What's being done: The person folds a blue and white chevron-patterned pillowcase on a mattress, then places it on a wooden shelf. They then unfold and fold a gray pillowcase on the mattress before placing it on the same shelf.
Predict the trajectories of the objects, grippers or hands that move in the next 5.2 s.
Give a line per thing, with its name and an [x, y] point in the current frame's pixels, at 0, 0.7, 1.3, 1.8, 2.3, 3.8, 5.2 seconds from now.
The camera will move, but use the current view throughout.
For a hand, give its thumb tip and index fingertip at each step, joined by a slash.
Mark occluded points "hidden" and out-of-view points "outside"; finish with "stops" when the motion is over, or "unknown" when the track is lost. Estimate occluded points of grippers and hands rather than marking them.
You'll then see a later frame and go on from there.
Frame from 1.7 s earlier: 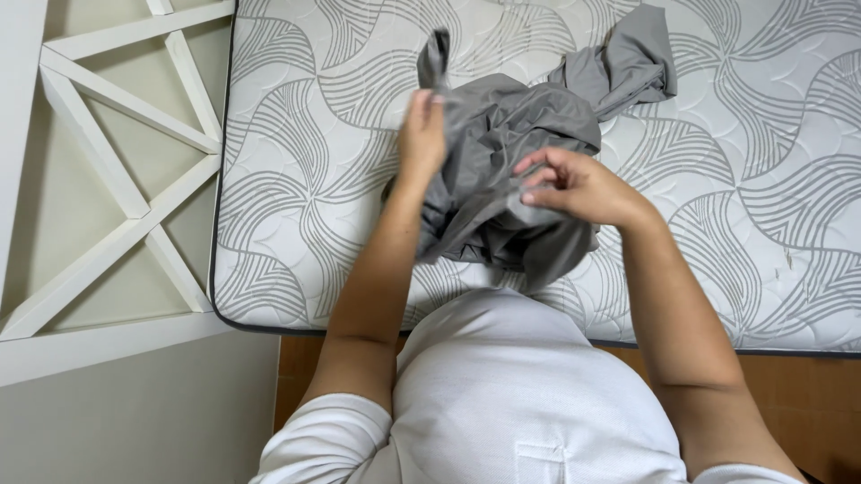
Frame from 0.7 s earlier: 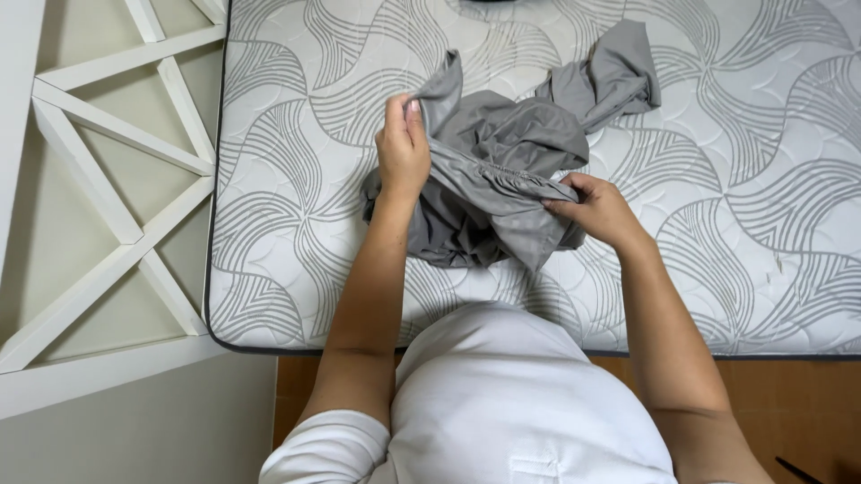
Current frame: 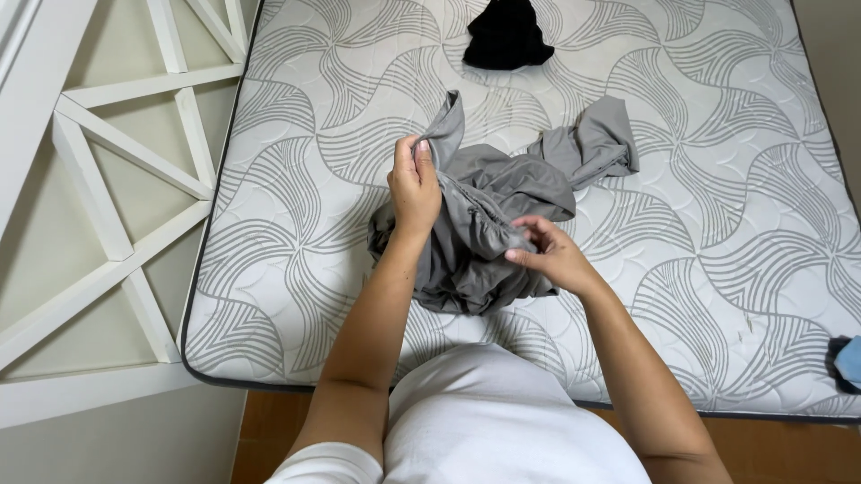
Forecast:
large gray striped bed linen: [476, 226] [474, 228] [487, 221] [508, 204] [480, 230] [519, 217] [469, 202]
left hand: [424, 143]/[424, 142] [421, 137]/[422, 133] [393, 141]/[392, 137] [341, 108]/[344, 103] [441, 149]/[444, 140] [437, 199]/[438, 178] [485, 240]/[485, 206]
right hand: [514, 254]/[516, 224] [495, 279]/[494, 262] [609, 204]/[619, 203] [683, 143]/[678, 121] [513, 276]/[497, 270] [613, 132]/[615, 140] [489, 231]/[487, 212]

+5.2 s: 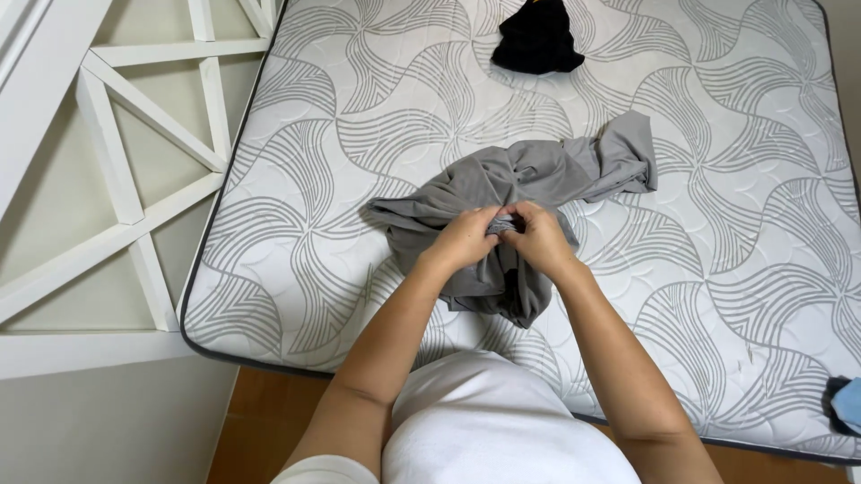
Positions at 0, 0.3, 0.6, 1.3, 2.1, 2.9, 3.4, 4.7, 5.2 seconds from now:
large gray striped bed linen: [487, 202] [487, 215] [483, 219] [432, 223] [429, 242] [397, 239] [427, 236] [394, 262] [416, 245]
left hand: [498, 241]/[502, 207] [479, 221]/[483, 206] [451, 222]/[454, 204] [340, 203]/[341, 187] [367, 250]/[375, 247] [272, 249]/[272, 239] [406, 234]/[392, 207] [345, 219]/[348, 198] [360, 198]/[367, 173]
right hand: [504, 233]/[503, 213] [502, 239]/[519, 213] [498, 254]/[512, 240] [451, 267]/[449, 254] [446, 230]/[468, 165] [412, 216]/[418, 198] [441, 190]/[448, 187] [426, 263]/[444, 247] [417, 252]/[435, 226]

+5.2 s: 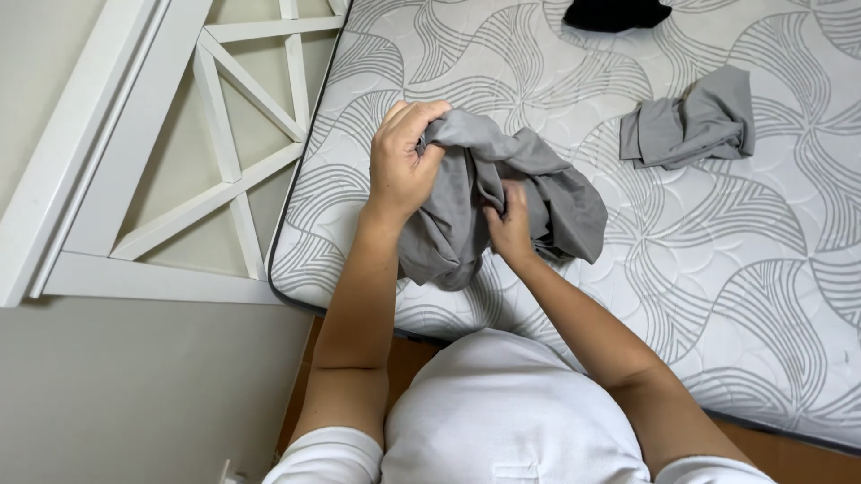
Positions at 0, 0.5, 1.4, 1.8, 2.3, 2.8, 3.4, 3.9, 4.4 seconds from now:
large gray striped bed linen: [487, 191] [483, 186] [525, 197] [530, 173] [541, 175] [539, 190] [554, 193] [573, 208] [571, 221]
left hand: [436, 135]/[445, 107] [427, 117]/[431, 89] [394, 129]/[389, 129] [393, 143]/[399, 142] [411, 166]/[401, 160] [422, 176]/[414, 175] [439, 219]/[415, 221] [442, 231]/[437, 229] [420, 220]/[410, 204]
right hand: [484, 203]/[504, 176] [519, 161]/[515, 147] [533, 136]/[554, 134] [555, 92]/[564, 99] [497, 172]/[497, 166] [427, 246]/[456, 238] [435, 247]/[439, 245] [546, 272]/[552, 291] [598, 287]/[584, 300]

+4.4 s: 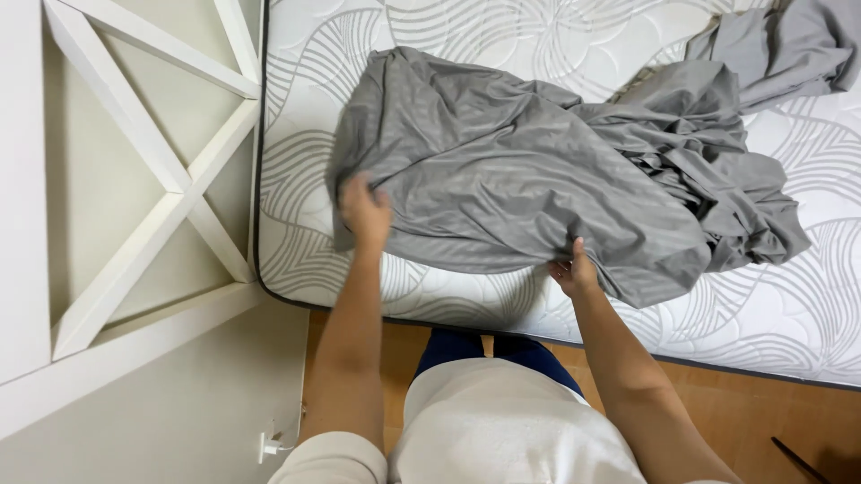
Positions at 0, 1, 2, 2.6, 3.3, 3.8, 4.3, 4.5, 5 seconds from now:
large gray striped bed linen: [558, 175] [543, 172] [543, 166] [560, 173] [547, 175] [516, 166] [619, 179] [603, 185] [588, 202]
left hand: [383, 192]/[367, 174] [571, 235]/[549, 216] [634, 205]/[614, 172] [659, 242]/[624, 207] [668, 204]/[655, 185] [591, 256]/[586, 236] [809, 284]/[796, 291] [816, 295]/[788, 298] [673, 230]/[651, 221]
right hand: [580, 236]/[564, 246] [545, 263]/[543, 244] [704, 202]/[703, 196] [735, 148]/[748, 133] [662, 229]/[646, 218] [676, 220]/[702, 207] [817, 188]/[811, 203] [827, 185]/[827, 204] [684, 248]/[682, 235]

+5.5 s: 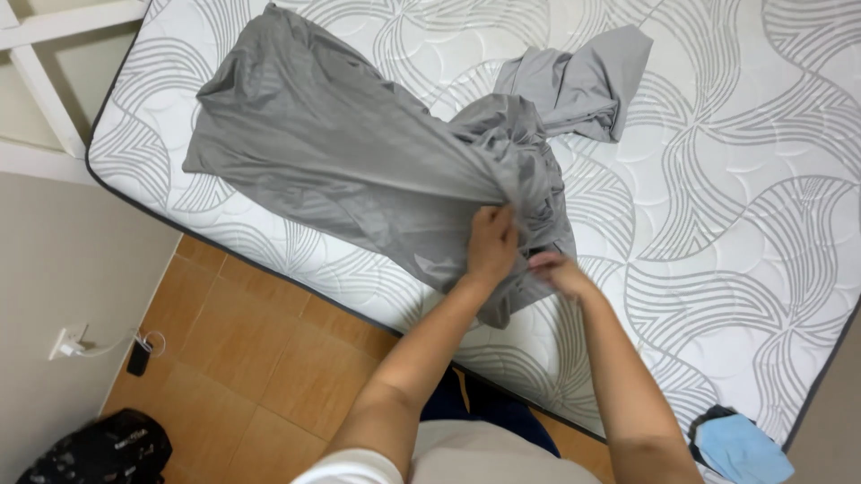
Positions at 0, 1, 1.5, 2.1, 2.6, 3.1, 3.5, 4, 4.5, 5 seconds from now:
large gray striped bed linen: [397, 168] [397, 168] [386, 168] [419, 168] [399, 175] [412, 187] [430, 183] [456, 187] [448, 185] [442, 186]
left hand: [511, 226]/[512, 208] [518, 177]/[524, 173] [535, 218]/[552, 166] [516, 208]/[501, 166] [442, 236]/[453, 205] [450, 240]/[467, 212] [545, 238]/[572, 218] [559, 252]/[539, 212] [559, 247]/[565, 218] [525, 326]/[515, 305]
right hand: [536, 270]/[531, 260] [563, 180]/[551, 191] [537, 179]/[521, 182] [644, 197]/[627, 191] [557, 207]/[558, 199] [648, 231]/[652, 242] [653, 273]/[656, 276] [586, 220]/[622, 201] [558, 239]/[549, 233] [537, 296]/[538, 301]

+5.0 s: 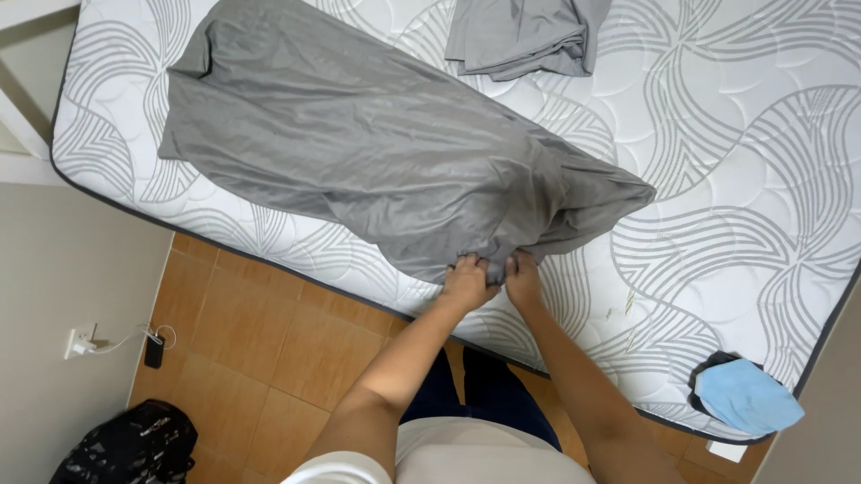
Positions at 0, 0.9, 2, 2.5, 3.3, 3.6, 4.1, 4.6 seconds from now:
large gray striped bed linen: [397, 145] [413, 187] [458, 196] [448, 185] [436, 204] [437, 192] [420, 193] [416, 197]
left hand: [498, 286]/[487, 265] [506, 366]/[516, 365] [530, 269]/[505, 252] [557, 290]/[540, 271] [550, 306]/[551, 287] [528, 256]/[525, 249] [569, 280]/[538, 246] [488, 255]/[484, 247]
right hand: [515, 252]/[518, 257] [545, 262]/[540, 259] [565, 186]/[562, 178] [601, 186]/[620, 165] [535, 252]/[515, 238] [546, 245]/[528, 243] [539, 220]/[541, 220] [546, 258]/[540, 242]

